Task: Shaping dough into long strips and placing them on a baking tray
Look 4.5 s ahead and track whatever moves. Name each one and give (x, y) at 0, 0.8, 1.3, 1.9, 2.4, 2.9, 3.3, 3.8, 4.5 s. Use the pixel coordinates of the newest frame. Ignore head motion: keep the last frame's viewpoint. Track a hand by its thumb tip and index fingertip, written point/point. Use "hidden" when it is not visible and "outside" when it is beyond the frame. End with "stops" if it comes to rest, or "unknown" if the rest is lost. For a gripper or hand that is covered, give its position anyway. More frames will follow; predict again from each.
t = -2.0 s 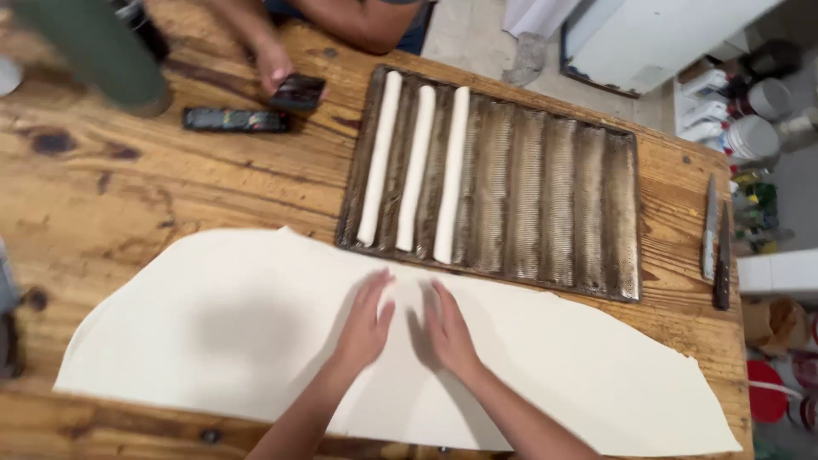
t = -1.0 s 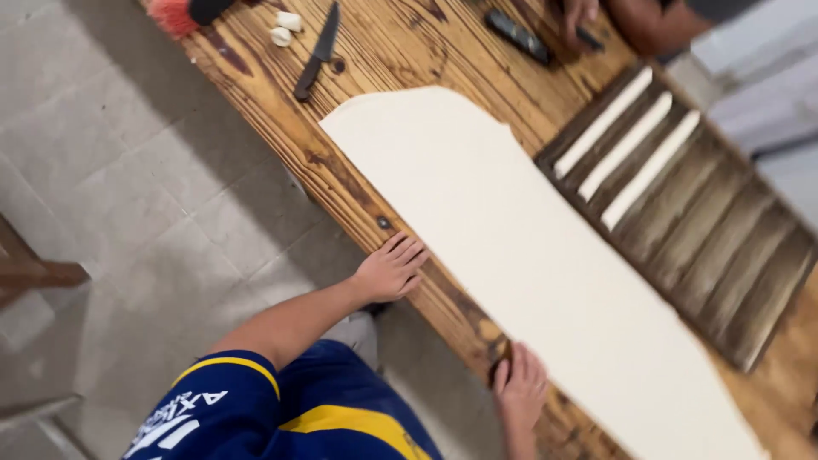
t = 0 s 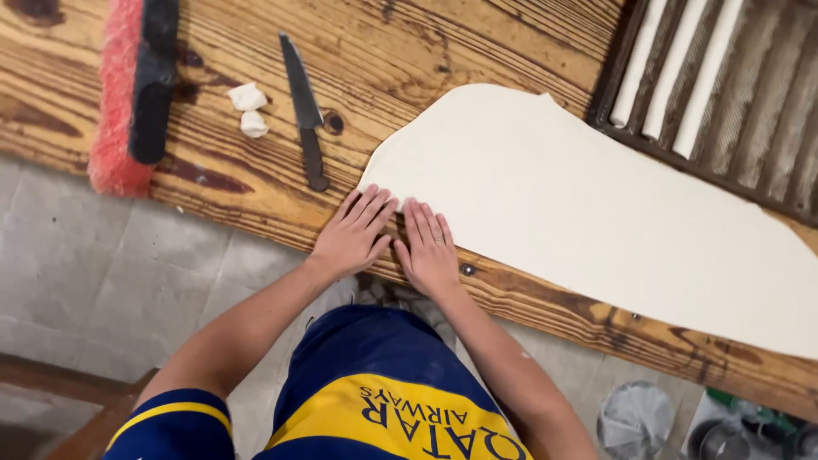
large flat dough sheet: (588, 217) (618, 227) (622, 222) (619, 229) (604, 225) (617, 213) (611, 216) (592, 208) (605, 212)
left hand: (392, 238)/(398, 203) (417, 219)/(430, 180) (423, 219)/(432, 181) (461, 242)/(475, 207) (548, 272)/(564, 236) (586, 287)/(608, 258) (610, 288)/(632, 262) (639, 294)/(654, 262) (677, 315)/(695, 281)
right hand: (395, 242)/(405, 206) (459, 199)/(477, 167) (484, 226)/(500, 195) (523, 231)/(537, 201) (591, 241)/(611, 214) (595, 285)/(597, 256) (616, 285)/(629, 257) (666, 267)/(688, 239) (710, 295)/(728, 266)

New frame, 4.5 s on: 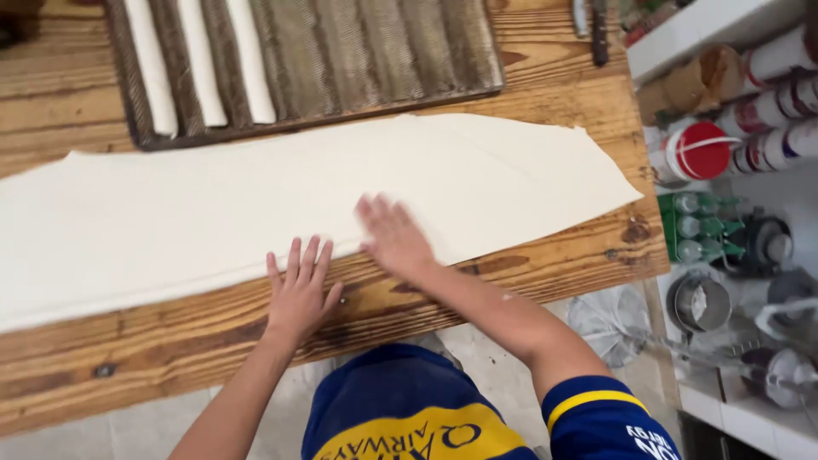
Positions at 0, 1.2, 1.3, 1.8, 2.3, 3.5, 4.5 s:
large flat dough sheet: (294, 198) (335, 179) (345, 175) (345, 179) (378, 165) stops
left hand: (342, 287)/(331, 244) (423, 244)/(411, 201) (437, 257)/(432, 217) (492, 242)/(490, 202) (522, 217)/(506, 176) (575, 175)/(572, 138) (582, 183)/(580, 177)
right hand: (361, 247)/(357, 207) (443, 204)/(440, 168) (461, 223)/(454, 193) (502, 229)/(498, 196) (536, 173)/(544, 131) (590, 143)/(577, 113) (626, 189)/(616, 177)

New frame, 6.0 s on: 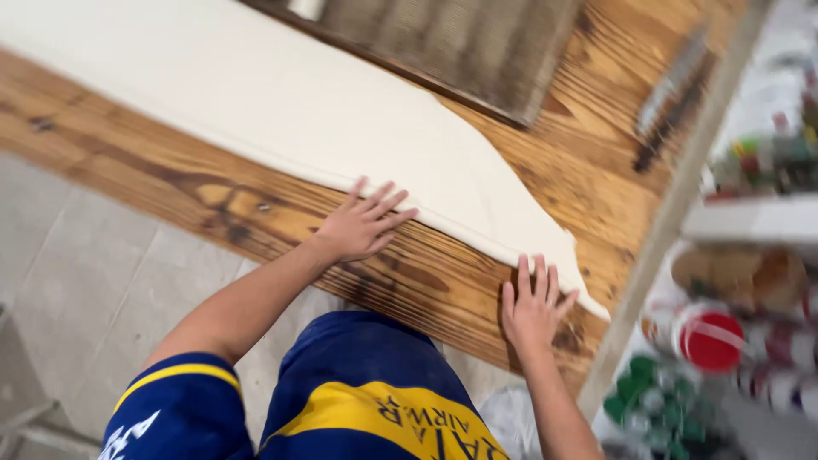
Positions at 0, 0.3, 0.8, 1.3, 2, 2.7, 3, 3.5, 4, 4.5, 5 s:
large flat dough sheet: (268, 96) (286, 118) (185, 68) (162, 37) (143, 32) (346, 113) stops
dark-handled kitchen knife: hidden hidden outside outside outside outside (88, 61) (82, 21) (39, 15) (66, 31) (199, 105)
left hand: (394, 237)/(416, 212) (242, 160)/(224, 124) (137, 129)/(143, 93) (33, 88)/(42, 53) outside outside outside outside outside outside unknown
right hand: (506, 286)/(520, 259) (397, 250)/(411, 216) (196, 173)/(215, 139) (73, 98)/(97, 63) (51, 90)/(73, 58) (30, 127)/(47, 118) outside outside outside outside (155, 81)/(137, 75)

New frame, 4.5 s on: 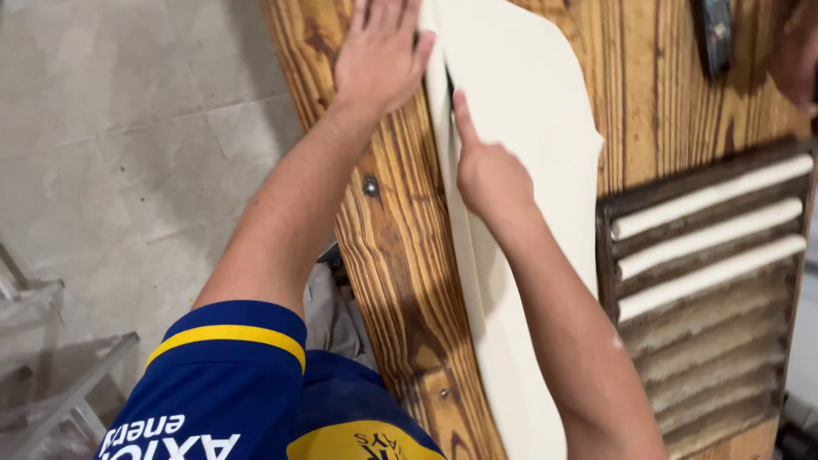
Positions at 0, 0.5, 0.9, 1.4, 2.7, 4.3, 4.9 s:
dark-handled kitchen knife: (452, 96) (482, 290) (506, 420) outside outside outside outside
right hand: (479, 164)/(462, 91) (535, 390)/(514, 335) outside outside outside outside outside

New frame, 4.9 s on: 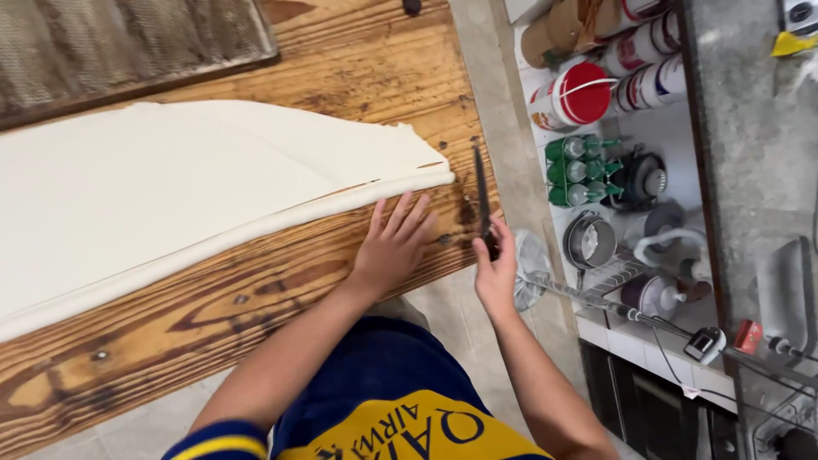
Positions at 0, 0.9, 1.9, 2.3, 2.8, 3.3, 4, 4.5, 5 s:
dark-handled kitchen knife: (483, 211) (389, 186) (175, 333) (135, 413) (60, 312) outside outside outside outside
left hand: (423, 241)/(432, 213) (334, 256)/(311, 242) (78, 387)/(66, 368) (7, 437)/(9, 421) outside outside outside outside outside
right hand: (476, 239)/(492, 215) (403, 196)/(393, 178) (211, 349)/(195, 292) (169, 403)/(157, 344) (129, 299)/(98, 294) outside outside outside outside

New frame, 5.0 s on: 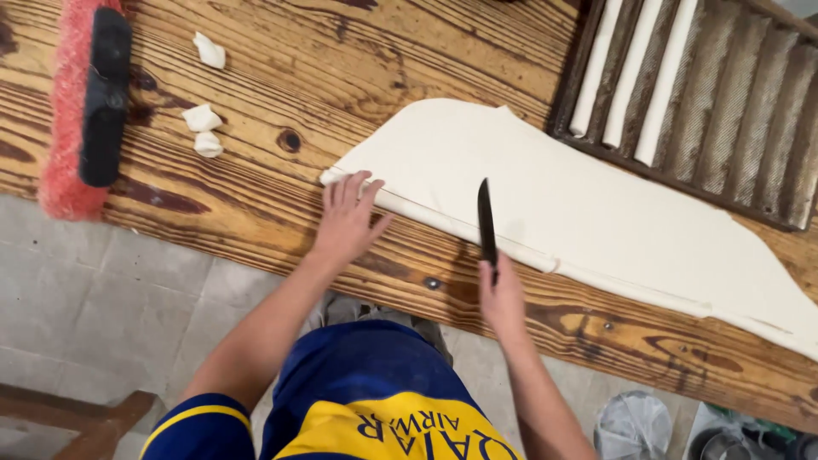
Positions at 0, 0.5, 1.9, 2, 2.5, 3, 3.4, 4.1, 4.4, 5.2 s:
dark-handled kitchen knife: (488, 236) (306, 210) (286, 169) stops
long rolled dough strip: (447, 224) (447, 224) (468, 217) (466, 218) (450, 262) (444, 267) (440, 269) (443, 257) (439, 275) (443, 268)
small rolled dough scrap: hidden (332, 175) (212, 64) stops
left hand: (392, 217)/(382, 182) (330, 185)/(329, 163) (410, 209)/(417, 186) (409, 210)/(414, 191) (418, 224)/(419, 188) (460, 323)/(469, 280) (460, 314)/(464, 268) (428, 269)/(439, 231) (403, 306)/(413, 268) (395, 248)/(404, 206)
right hand: (481, 265)/(489, 243) (303, 240)/(328, 197) (526, 253)/(536, 234) (532, 257)/(533, 240) (516, 268)/(533, 239) (453, 309)/(468, 279) (463, 305)/(473, 273) (492, 287)/(503, 257) (496, 326)/(504, 297) (508, 283)/(525, 254)

